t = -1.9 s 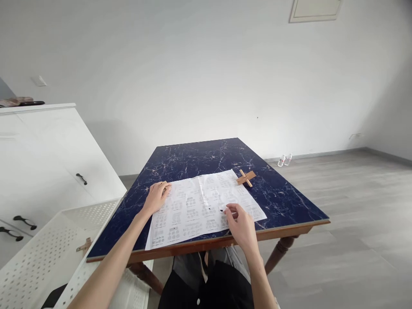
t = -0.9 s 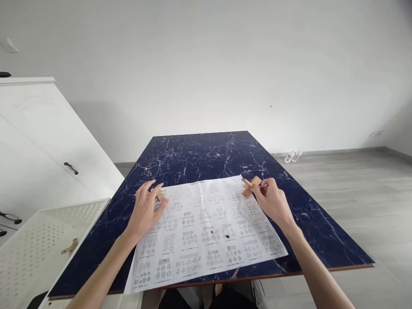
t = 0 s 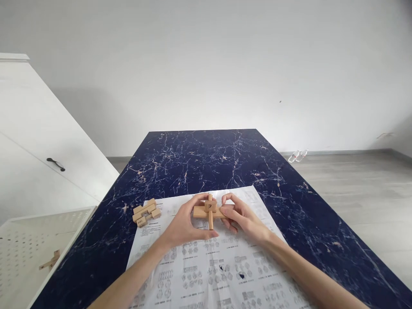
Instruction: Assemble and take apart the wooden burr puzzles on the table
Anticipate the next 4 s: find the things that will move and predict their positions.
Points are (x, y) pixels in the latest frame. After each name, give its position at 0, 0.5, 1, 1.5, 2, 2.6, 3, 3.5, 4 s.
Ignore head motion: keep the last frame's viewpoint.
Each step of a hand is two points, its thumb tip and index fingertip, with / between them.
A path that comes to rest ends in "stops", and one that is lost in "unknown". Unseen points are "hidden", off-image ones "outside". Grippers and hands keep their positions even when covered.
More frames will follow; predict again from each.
flat wooden puzzle piece with a side notch: (210, 211) (214, 202) (216, 202) (215, 203) (222, 207) (223, 210) (227, 208) (220, 221) (220, 226)
flat wooden puzzle piece with a closed slot: (209, 212) (214, 208) (214, 207) (213, 207) (216, 211) (209, 203) (207, 200) (204, 198) (214, 206)
flat notched wooden puzzle piece marked 3: (210, 216) (211, 214) (210, 214) (211, 217) (219, 219) (212, 210) (205, 205) (204, 203) (215, 216)
left hand: (220, 236)/(213, 196) (205, 215)/(217, 197) (213, 222)/(216, 199) (216, 227)/(212, 195) (225, 232)/(218, 198) (216, 215)/(209, 193) (206, 205)/(206, 192) (206, 205)/(202, 188) (219, 228)/(212, 195)
right hand: (222, 206)/(223, 206) (224, 212)/(225, 207) (225, 216)/(227, 210) (223, 214)/(222, 208) (215, 225)/(220, 194) (217, 219)/(224, 191) (220, 217)/(227, 188) (211, 239)/(214, 204) (224, 211)/(222, 215)

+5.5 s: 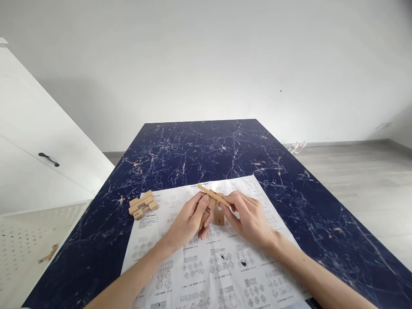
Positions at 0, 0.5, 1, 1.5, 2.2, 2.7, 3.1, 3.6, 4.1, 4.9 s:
flat wooden puzzle piece with a side notch: (220, 215) (220, 215) (220, 215) (220, 215) (220, 215) (224, 218) (210, 224) (145, 252) (136, 225) hidden
flat wooden puzzle piece with a closed slot: (214, 195) (215, 195) (231, 183) (235, 202) (231, 213) (231, 212) (214, 215) (152, 237) (141, 214) hidden
flat notched wooden puzzle piece marked 3: (207, 210) (210, 207) (214, 205) (203, 201) (207, 216) (184, 231) (166, 243) (143, 258) (129, 248) (108, 233)
notched wooden block marked 2: (143, 204) (143, 204) (143, 204) (143, 204) (143, 204) (143, 204) (143, 204) (143, 204) (143, 204) (147, 195)
notched wooden block marked 3: (140, 198) (140, 198) (140, 198) (140, 198) (140, 198) (140, 198) (140, 198) (140, 198) (140, 198) (147, 191)
left hand: (211, 195)/(215, 208) (214, 197)/(215, 208) (215, 199)/(217, 210) (209, 194)/(209, 204) (219, 212)/(215, 197) (245, 232)/(233, 195) (224, 228)/(216, 202) (163, 242)/(146, 224) (152, 217)/(133, 207) (161, 195)/(141, 181)
right hand: (224, 204)/(224, 206) (225, 203)/(224, 206) (236, 191)/(239, 199) (236, 185)/(244, 198) (231, 193)/(241, 205) (232, 191)/(236, 202) (232, 192)/(234, 201) (230, 195)/(233, 203) stops

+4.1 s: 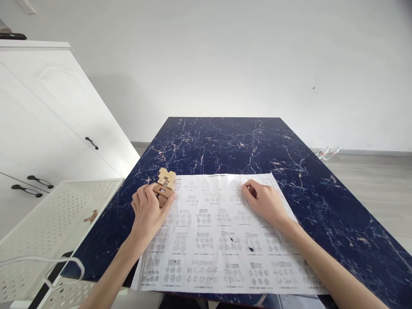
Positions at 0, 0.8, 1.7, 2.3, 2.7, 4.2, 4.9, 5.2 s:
flat wooden puzzle piece with a side notch: (161, 197) hidden hidden (158, 196) (155, 195) (151, 199) hidden hidden
flat notched wooden puzzle piece marked 3: (154, 215) (139, 200) (139, 200) (154, 201) (152, 201) (144, 207) (141, 203) (141, 203)
left hand: (172, 195)/(157, 185) (180, 178)/(165, 164) (176, 181)/(165, 168) (170, 197)/(152, 179) (168, 196)/(153, 183) (161, 208)/(140, 190) (175, 184)/(160, 167) (177, 181)/(163, 166)

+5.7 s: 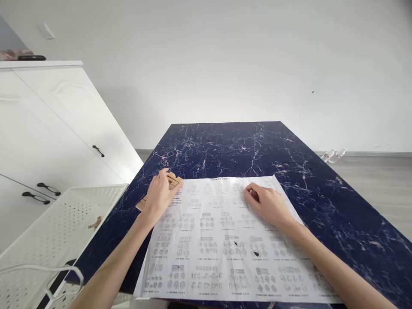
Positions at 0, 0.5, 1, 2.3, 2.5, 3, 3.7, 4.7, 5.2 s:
notched wooden block marked 1: (171, 186) (194, 189) (225, 205) (221, 201) (218, 198) (216, 191) (215, 189) (225, 198) (227, 192)
notched wooden block marked 2: (174, 182) (197, 185) (230, 202) (228, 199) stops
notched wooden block marked 3: (176, 179) (202, 182) (237, 201) (242, 198) (246, 192) (260, 191) (242, 188) (231, 209) (233, 199)
left hand: (181, 183)/(170, 170) (206, 191)/(198, 171) (243, 217)/(238, 188) (230, 214)/(225, 194) (227, 210)/(220, 189) (226, 199)/(219, 179) (224, 195)/(218, 176) (232, 218)/(230, 191) (233, 216)/(227, 194)
right hand: (246, 191)/(249, 198) (246, 191)/(249, 199) (246, 190)/(249, 196) (235, 208)/(235, 189) (239, 199)/(240, 186) (265, 177)/(252, 199) (244, 183)/(241, 189) (238, 209)/(227, 208) (234, 196)/(234, 203)

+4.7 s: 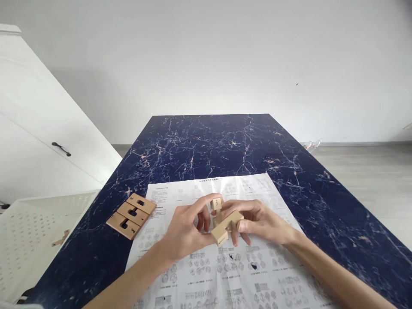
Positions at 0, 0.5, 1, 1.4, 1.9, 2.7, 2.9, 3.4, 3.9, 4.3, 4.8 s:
notched wooden block marked 1: (217, 209) (219, 201) (217, 196) (210, 189) (217, 203) (222, 215) (223, 218) (221, 221) (219, 227) (219, 228) (222, 222)
notched wooden block marked 3: (227, 226) (227, 211) (237, 188) (229, 190) (221, 204) (221, 208) (222, 206) (221, 209) (220, 214) (220, 215) (220, 211)
left hand: (227, 234)/(223, 200) (229, 233)/(219, 203) (215, 199)/(220, 199) (211, 193)/(219, 187) (228, 215)/(217, 186) (235, 229)/(225, 196) (236, 233)/(229, 199) (219, 207)/(224, 203) (222, 210)/(225, 211) (222, 212)/(225, 214) (238, 243)/(229, 205)
right hand: (235, 228)/(221, 225) (229, 208)/(228, 215) (233, 198)/(229, 195) (234, 196)/(230, 187) (228, 209)/(221, 202) (229, 207)/(229, 210) (231, 204)/(230, 208) (227, 210)/(230, 213) (226, 215)/(229, 221) (226, 216)/(230, 225) (227, 209)/(233, 221)

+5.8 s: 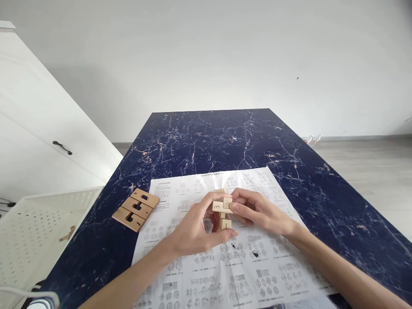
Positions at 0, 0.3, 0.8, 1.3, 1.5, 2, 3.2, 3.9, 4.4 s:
notched wooden block marked 1: (225, 218) (224, 210) (204, 189) (210, 191) (214, 193) (221, 204) (227, 208) (237, 184) (273, 167)
notched wooden block marked 2: hidden hidden (224, 203) (231, 193) (233, 195) (231, 200) (229, 213) (239, 177) (273, 164)
notched wooden block marked 3: (223, 207) (222, 203) (203, 182) (208, 185) (212, 187) (219, 194) (223, 208) (234, 181) (275, 169)
left hand: (241, 235)/(233, 201) (238, 226)/(228, 197) (216, 190)/(207, 177) (223, 200)/(212, 179) (225, 205)/(214, 179) (232, 219)/(223, 187) (238, 230)/(231, 193) (231, 211)/(218, 180) (225, 202)/(219, 188)
right hand: (230, 206)/(234, 213) (232, 198)/(233, 209) (224, 213)/(218, 192) (233, 200)/(226, 179) (239, 195)/(225, 183) (233, 203)/(222, 191) (232, 205)/(241, 221) (246, 177)/(245, 200) (266, 165)/(265, 171)

